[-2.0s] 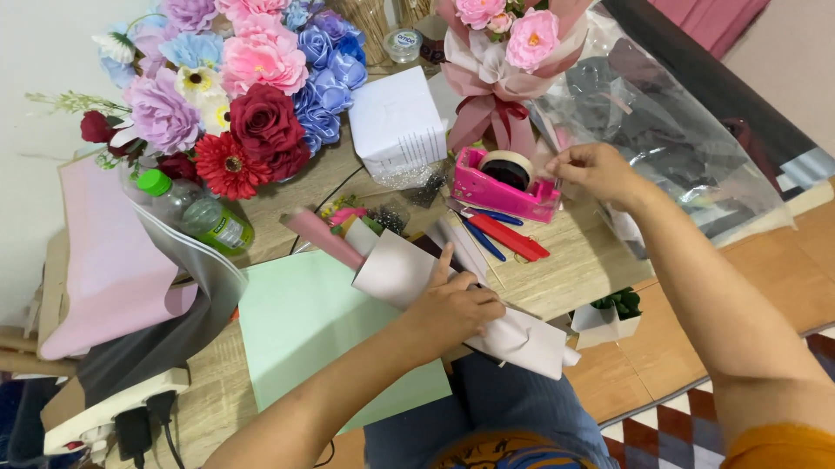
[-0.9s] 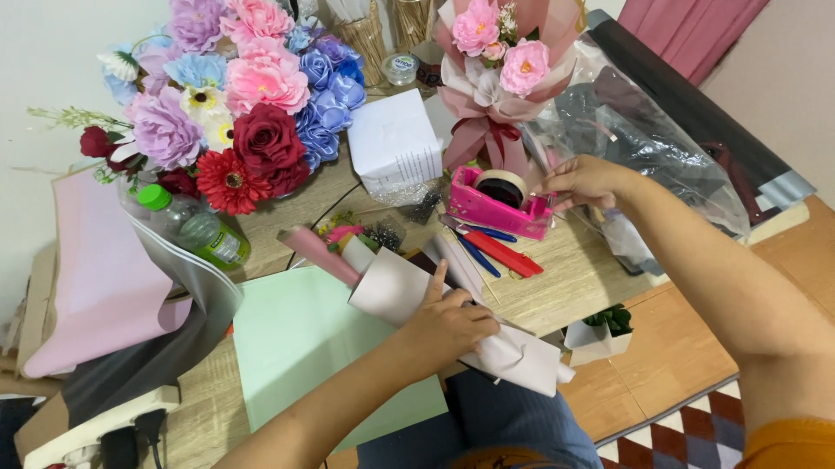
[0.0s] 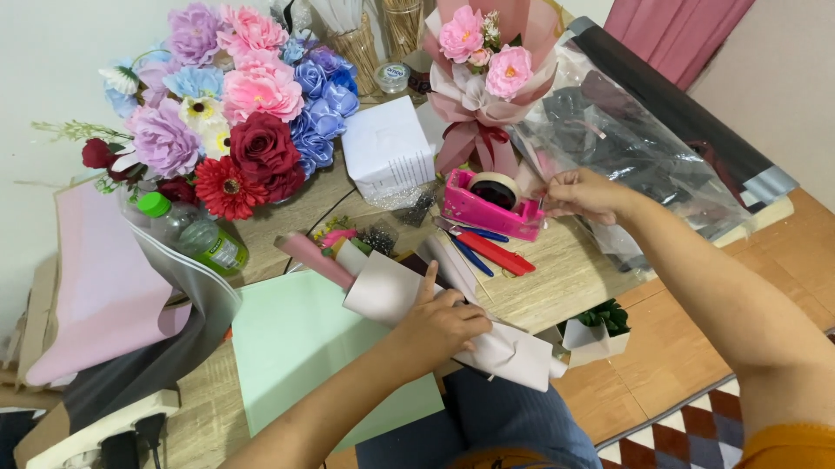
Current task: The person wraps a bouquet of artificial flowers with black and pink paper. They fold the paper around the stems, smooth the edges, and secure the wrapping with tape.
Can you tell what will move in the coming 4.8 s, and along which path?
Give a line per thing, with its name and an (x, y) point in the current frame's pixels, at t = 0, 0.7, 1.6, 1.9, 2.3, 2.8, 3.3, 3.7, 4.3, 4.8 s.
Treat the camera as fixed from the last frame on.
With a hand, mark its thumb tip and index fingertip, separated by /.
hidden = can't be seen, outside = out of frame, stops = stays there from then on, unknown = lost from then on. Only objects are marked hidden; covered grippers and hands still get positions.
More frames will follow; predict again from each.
pink rose bouquet in black and pink paper: (415, 289) (412, 290) (404, 302) stops
strip of clear tape: hidden hidden (539, 201) (549, 199) (552, 200) (504, 313) (483, 319) (483, 323) (483, 318) hidden
left hand: (472, 349)/(485, 331) (477, 349)/(485, 330) (431, 335)/(464, 346) (430, 330)/(464, 345) (428, 338)/(469, 342) (468, 355)/(476, 338) (471, 348)/(477, 336) (470, 349)/(476, 337) stops
right hand: (544, 197)/(549, 200) (547, 209)/(544, 206) (547, 205)/(554, 206) (553, 200)/(556, 208) (558, 214)/(558, 215) (516, 309)/(493, 309) (512, 315)/(485, 320) (510, 322)/(486, 326) (506, 323)/(483, 320) (504, 324)/(487, 307)

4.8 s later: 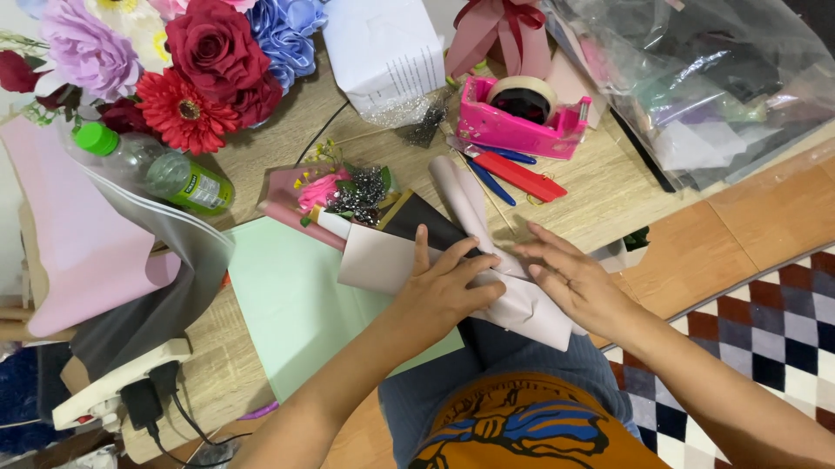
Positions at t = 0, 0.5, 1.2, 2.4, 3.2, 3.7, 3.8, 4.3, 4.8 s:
pink rose bouquet in black and pink paper: (415, 241) (416, 238) (415, 241) (407, 264) (370, 265) (369, 274) (376, 275) stops
left hand: (489, 304)/(496, 290) (488, 303)/(503, 286) (487, 300)/(504, 281) (476, 325)/(482, 329) (463, 294)/(464, 287) (466, 300)/(472, 300) (465, 299)/(473, 302) (456, 305)/(478, 304) (448, 304)/(477, 303)
right hand: (529, 270)/(508, 249) (521, 295)/(505, 272) (515, 322)/(514, 284) (503, 314)/(506, 299) (494, 302)/(488, 262) (505, 305)/(507, 250) (563, 197)/(564, 172) (561, 109)/(564, 114) (558, 102)/(555, 106)

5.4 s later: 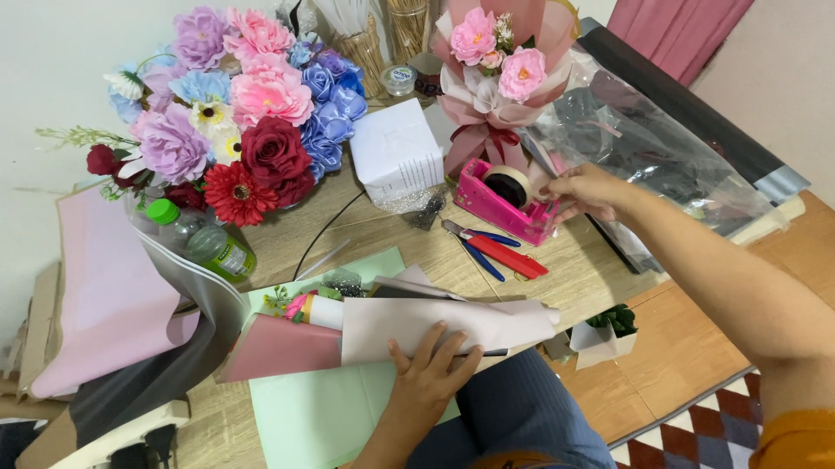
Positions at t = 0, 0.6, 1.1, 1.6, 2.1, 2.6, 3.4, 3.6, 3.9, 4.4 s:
strip of clear tape: hidden hidden (551, 208) (557, 210) (555, 213) (498, 344) (479, 336) (482, 339) hidden hidden
left hand: (446, 359)/(476, 356) (450, 352)/(477, 352) (453, 349)/(476, 350) (446, 344)/(473, 351) (466, 339)/(472, 349) (458, 337)/(465, 348) (463, 338)/(469, 341) (461, 335)/(468, 343) (455, 333)/(461, 344) (455, 335)/(460, 348)
right hand: (543, 193)/(552, 199) (562, 211)/(563, 215) (561, 212)/(559, 213) (565, 211)/(563, 213) (563, 221)/(562, 216) (512, 334)/(511, 330) (479, 343)/(481, 327) (482, 340)/(494, 298) (473, 340)/(494, 291) (475, 343)/(489, 293)

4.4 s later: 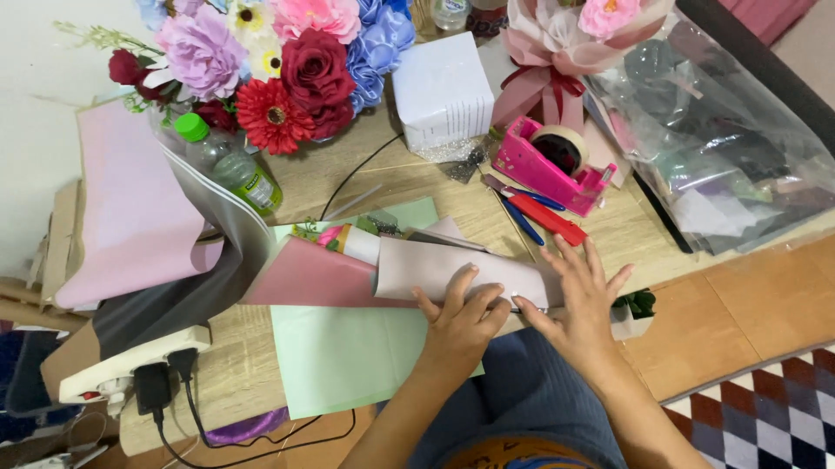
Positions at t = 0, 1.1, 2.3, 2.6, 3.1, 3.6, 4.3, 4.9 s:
pink rose bouquet in black and pink paper: (420, 267) (434, 262) (451, 144) (444, 147) (431, 181) (438, 270) (419, 265) (406, 275)
left hand: (497, 292)/(500, 306) (532, 417)/(456, 333) (491, 334)/(379, 224) (471, 299)/(340, 247) (508, 331)/(378, 277) (410, 326)/(371, 292) (393, 322)/(375, 285) (390, 323)/(365, 271)
right hand: (513, 303)/(538, 252) (548, 375)/(546, 299) (503, 222)/(507, 202) (503, 214)/(522, 179) (500, 318)/(516, 210) (538, 308)/(506, 238) (468, 323)/(458, 299) (453, 307)/(430, 266)

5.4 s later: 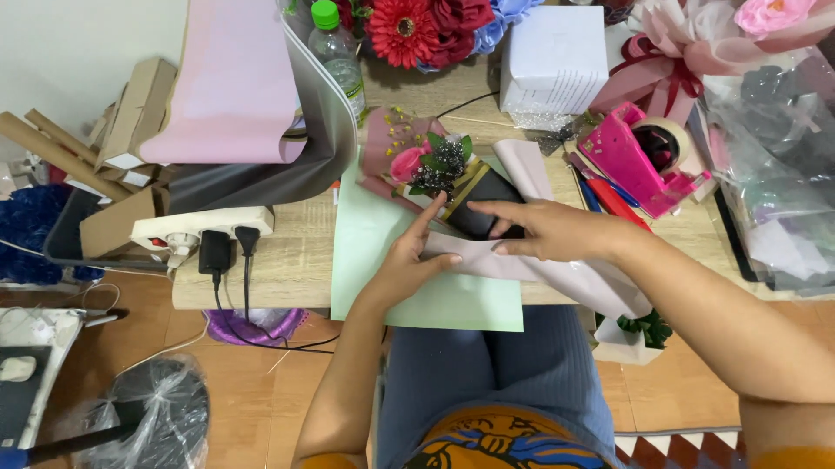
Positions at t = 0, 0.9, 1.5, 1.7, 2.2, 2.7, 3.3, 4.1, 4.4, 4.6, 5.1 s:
left hand: (460, 259)/(443, 196) (453, 247)/(435, 196) (506, 271)/(502, 255) (513, 278)/(510, 238) (509, 259)/(511, 245) (515, 257)/(517, 247) (505, 247)/(505, 253) (472, 291)/(491, 250) (469, 294)/(497, 244) (469, 273)/(446, 206) (431, 260)/(399, 215)
right hand: (503, 247)/(479, 208) (503, 254)/(469, 207) (576, 278)/(572, 269) (539, 303)/(538, 275) (551, 296)/(559, 251) (549, 295)/(556, 254) (547, 295)/(552, 255) (551, 293)/(542, 264) (552, 292)/(541, 267) (551, 294)/(540, 267) (518, 290)/(516, 265)

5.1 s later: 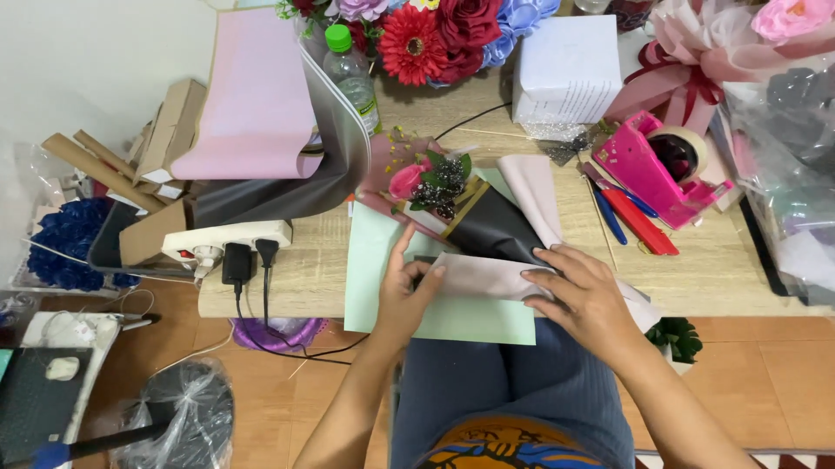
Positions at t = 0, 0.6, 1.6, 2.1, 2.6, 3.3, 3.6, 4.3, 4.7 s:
pink rose bouquet in black and pink paper: (491, 228) (484, 227) (483, 226) (476, 232) (492, 218) (595, 125) (603, 116) (564, 108) (476, 104)
left hand: (439, 269)/(407, 225) (429, 269)/(421, 244) (467, 294)/(461, 259) (412, 270)/(400, 240) (518, 364)/(507, 314) (549, 260)/(505, 200) (543, 232)/(502, 150) (548, 243)/(491, 176) (526, 230)/(489, 170)
right hand: (526, 300)/(523, 275) (526, 294)/(524, 285) (528, 290)/(525, 280) (556, 313)/(574, 217) (558, 331)/(630, 236) (521, 245)/(555, 185) (517, 242)/(557, 183) (500, 231)/(567, 182) (558, 226)/(606, 158)

